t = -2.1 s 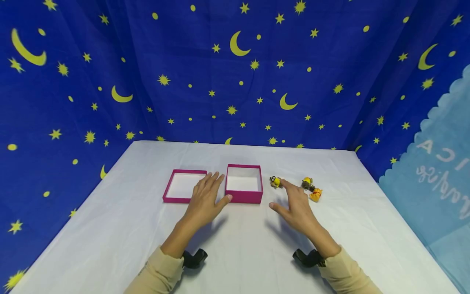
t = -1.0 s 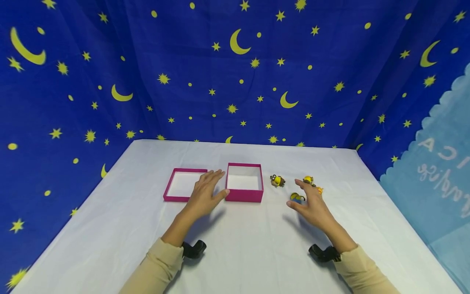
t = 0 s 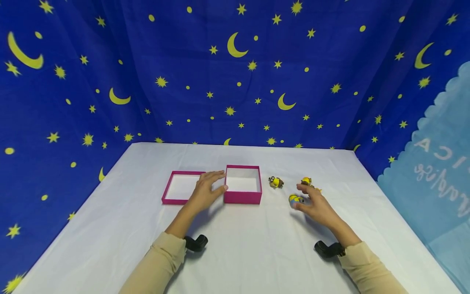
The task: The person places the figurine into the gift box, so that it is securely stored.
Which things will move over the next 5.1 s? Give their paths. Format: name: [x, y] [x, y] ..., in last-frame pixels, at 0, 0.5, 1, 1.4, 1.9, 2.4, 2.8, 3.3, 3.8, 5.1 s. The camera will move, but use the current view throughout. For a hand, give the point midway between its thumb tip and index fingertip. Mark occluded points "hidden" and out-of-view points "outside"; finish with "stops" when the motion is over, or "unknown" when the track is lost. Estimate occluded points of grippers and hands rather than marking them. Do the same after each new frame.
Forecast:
minion figurine in blue overalls: [295, 200] [295, 200] [295, 200] [295, 200] [295, 201] [291, 200] [288, 200] [286, 198] [282, 194] [254, 181]
right hand: [293, 195] [294, 197] [294, 199] [294, 199] [294, 200] [290, 199] [286, 199] [283, 198] [280, 193] [252, 181]

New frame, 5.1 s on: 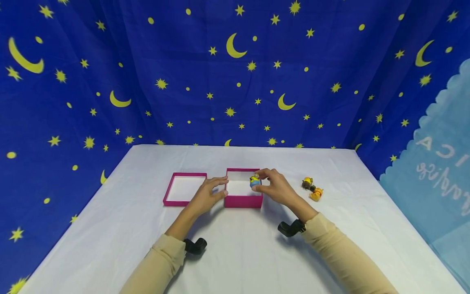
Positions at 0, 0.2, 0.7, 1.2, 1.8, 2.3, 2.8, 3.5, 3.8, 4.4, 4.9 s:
open pink gift box: [243, 188] [243, 190] [243, 195] [243, 198] stops
minion figurine in blue overalls: [255, 181] [251, 182] [243, 187] [238, 191] [234, 197] [232, 200] [232, 204] [232, 207] stops
left hand: [226, 186] [226, 188] [225, 194] [226, 198] stops
right hand: [253, 181] [248, 182] [240, 186] [235, 192] [231, 196] [230, 200] [230, 205] [231, 208] [230, 209] [229, 207] [232, 202]

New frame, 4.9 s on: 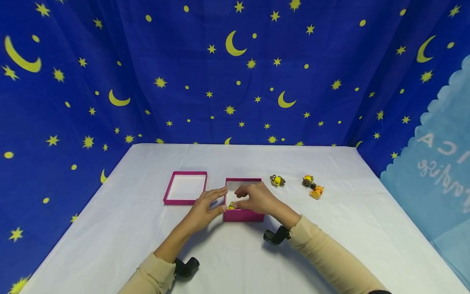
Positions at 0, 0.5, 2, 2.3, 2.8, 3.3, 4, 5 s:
Winnie the Pooh figurine: [317, 193] [317, 193] [317, 193] [317, 193] [317, 193] [318, 192] [321, 193] [305, 188]
right hand: [233, 201] [246, 195] [311, 183] [314, 185] [314, 187] [314, 189] [319, 193] [305, 187]

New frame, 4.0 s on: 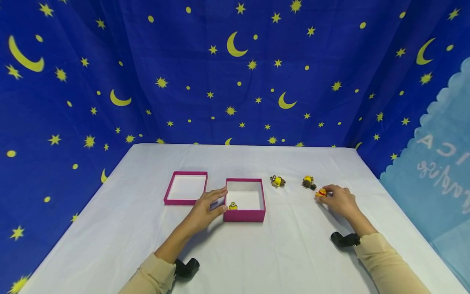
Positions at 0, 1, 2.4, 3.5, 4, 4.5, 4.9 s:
Winnie the Pooh figurine: [321, 194] [306, 189] [265, 192] [250, 195] [246, 197] [246, 200] [246, 203]
right hand: [319, 194] [305, 188] [263, 191] [248, 195] [244, 197] [243, 201] [244, 204]

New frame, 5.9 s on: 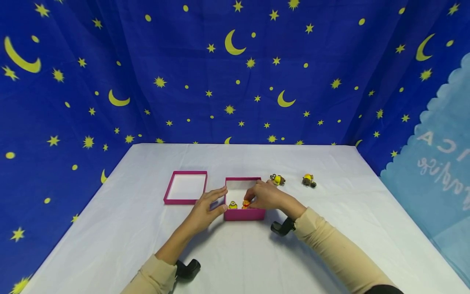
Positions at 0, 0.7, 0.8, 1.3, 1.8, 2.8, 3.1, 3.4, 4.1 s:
right hand: [244, 206] [244, 206] [244, 206] [243, 204] [242, 201] [264, 179] [275, 176] [285, 174] [301, 172]

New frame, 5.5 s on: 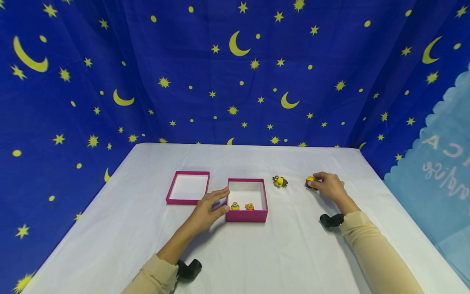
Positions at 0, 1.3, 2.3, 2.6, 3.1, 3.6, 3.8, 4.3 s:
yellow and brown minion figurine: [311, 182] [308, 179] [281, 177] [272, 180] [256, 182] [244, 185] [241, 186] [237, 188]
right hand: [310, 179] [307, 176] [281, 176] [271, 178] [255, 180] [243, 183] [240, 183] [235, 186]

